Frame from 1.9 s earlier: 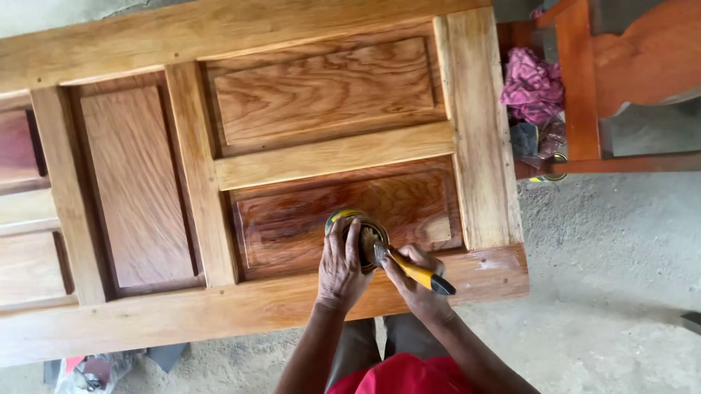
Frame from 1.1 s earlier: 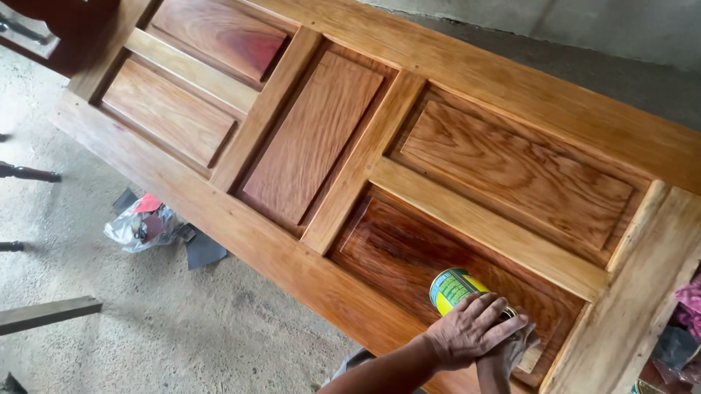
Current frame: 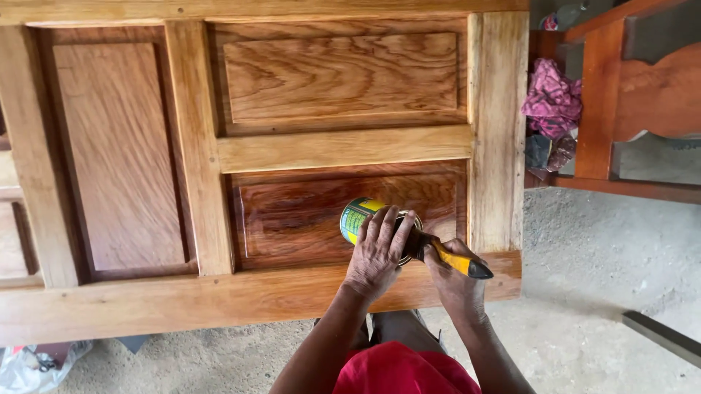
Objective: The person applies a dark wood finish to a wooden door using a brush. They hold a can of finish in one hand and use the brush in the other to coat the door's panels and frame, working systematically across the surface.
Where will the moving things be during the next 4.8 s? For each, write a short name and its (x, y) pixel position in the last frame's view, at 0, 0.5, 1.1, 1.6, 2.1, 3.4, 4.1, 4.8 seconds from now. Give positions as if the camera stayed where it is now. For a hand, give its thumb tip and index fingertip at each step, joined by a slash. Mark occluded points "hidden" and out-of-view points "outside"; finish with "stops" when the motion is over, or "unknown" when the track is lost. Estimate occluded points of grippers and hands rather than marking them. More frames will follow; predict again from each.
yellow can of wood finish: (375, 227) (383, 229) (393, 222) (393, 219) (393, 219) (393, 219) (391, 212) (382, 212)
yellow-handled paintbrush: (449, 257) (467, 270) (533, 255) (522, 189) (528, 229) (529, 260) (505, 249) (506, 249)
left hand: (397, 258)/(412, 210) (397, 260)/(407, 207) (415, 247)/(378, 199) (455, 175)/(436, 148) (519, 139)/(526, 106) (427, 188)/(392, 158) (422, 209)/(374, 181) (411, 205)/(366, 182)
right hand: (429, 249)/(439, 258) (444, 260)/(449, 261) (520, 263)/(520, 258) (511, 199)/(512, 197) (521, 236)/(525, 231) (522, 254)/(521, 250) (501, 245)/(503, 241) (495, 242)/(501, 240)

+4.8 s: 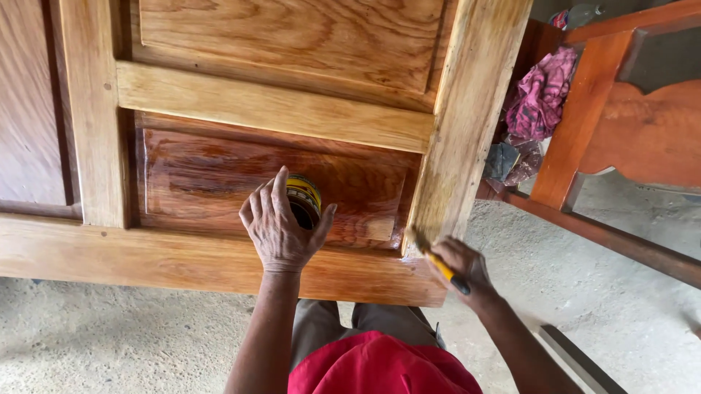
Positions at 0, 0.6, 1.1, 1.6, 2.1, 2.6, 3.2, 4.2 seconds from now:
yellow-handled paintbrush: (437, 262) (466, 215) (478, 233) (474, 274) (497, 205) (473, 280) (473, 267) (483, 218)
right hand: (428, 252)/(434, 252) (451, 207)/(459, 213) (460, 233)/(464, 231) (464, 266)/(473, 273) (483, 192)/(485, 198) (465, 264)/(463, 272) (465, 261)/(461, 269) (469, 209)/(476, 213)

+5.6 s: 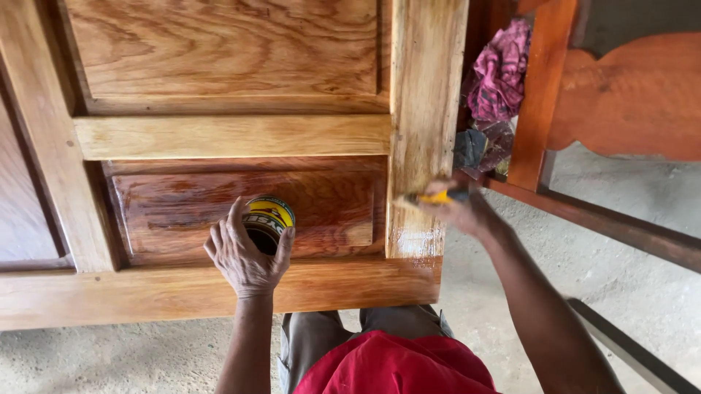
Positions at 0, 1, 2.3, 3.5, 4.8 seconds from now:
yellow-handled paintbrush: (432, 198) (442, 45) (433, 85) (490, 35) (457, 90)
right hand: (419, 204)/(427, 203) (426, 52)/(437, 52) (421, 95)/(429, 91) (476, 28)/(482, 33) (442, 87)/(448, 96)

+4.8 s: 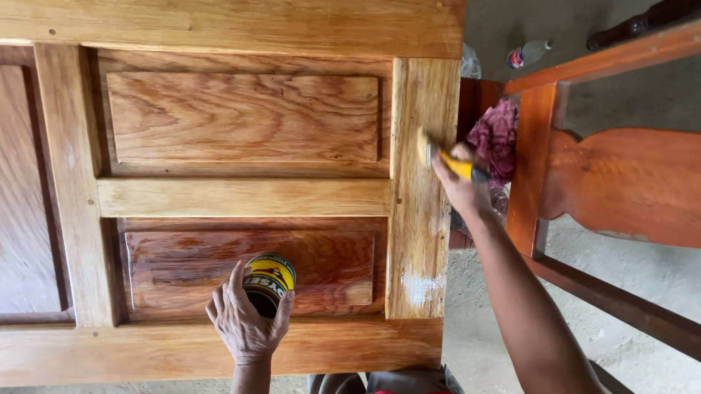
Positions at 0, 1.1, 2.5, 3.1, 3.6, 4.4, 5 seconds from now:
yellow-handled paintbrush: (451, 162) (455, 145) (456, 49) (416, 46) (467, 15) (488, 24) (461, 88)
right hand: (437, 159)/(444, 167) (439, 149)/(444, 151) (440, 46)/(449, 42) (415, 29)/(414, 46) (446, 18)/(461, 12) (470, 27)/(499, 23) (457, 81)/(463, 86)

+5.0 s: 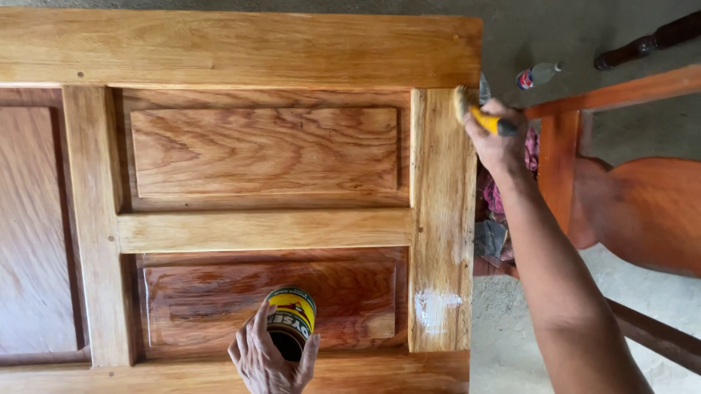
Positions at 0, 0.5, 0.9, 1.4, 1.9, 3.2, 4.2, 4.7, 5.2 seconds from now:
yellow can of wood finish: (287, 322) (288, 323) (290, 332) (295, 344) (297, 342) (293, 333) (288, 322) stops
yellow-handled paintbrush: (482, 117) (482, 260) (489, 273) (481, 285) (482, 227) (444, 269) (499, 253) (477, 146) (463, 199)
right hand: (478, 110)/(484, 115) (467, 249)/(478, 261) (470, 272)/(473, 271) (468, 265)/(475, 272) (466, 221)/(471, 225) (429, 265)/(436, 272) (483, 241)/(484, 240) (463, 130)/(472, 136) (444, 196)/(448, 199)

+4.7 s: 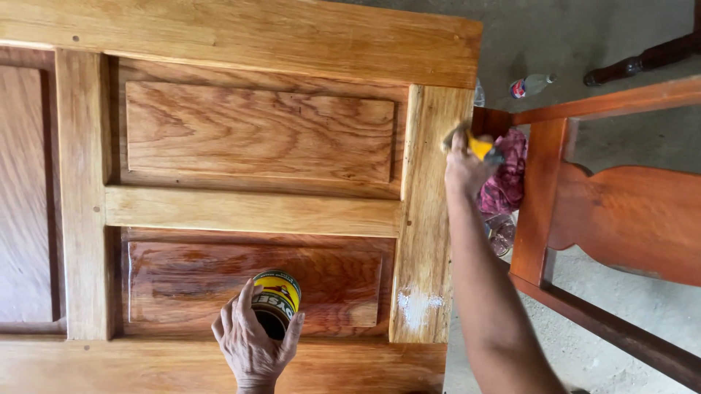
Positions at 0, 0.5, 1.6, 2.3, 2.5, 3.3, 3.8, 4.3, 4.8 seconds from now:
yellow can of wood finish: (273, 303) (270, 304) (270, 301) (267, 304) (268, 305) (262, 310) (264, 319) (260, 323) (259, 323)
yellow-handled paintbrush: (472, 144) (455, 196) (442, 154) (428, 175) (438, 181) (438, 202) (407, 238) (401, 271) (369, 247)
right hand: (460, 129)/(467, 135) (437, 192)/(440, 195) (420, 158)/(422, 156) (410, 171)/(413, 173) (415, 183)/(416, 184) (422, 195)/(426, 199) (393, 234)/(398, 238) (385, 262)/(388, 265) (361, 247)/(368, 246)

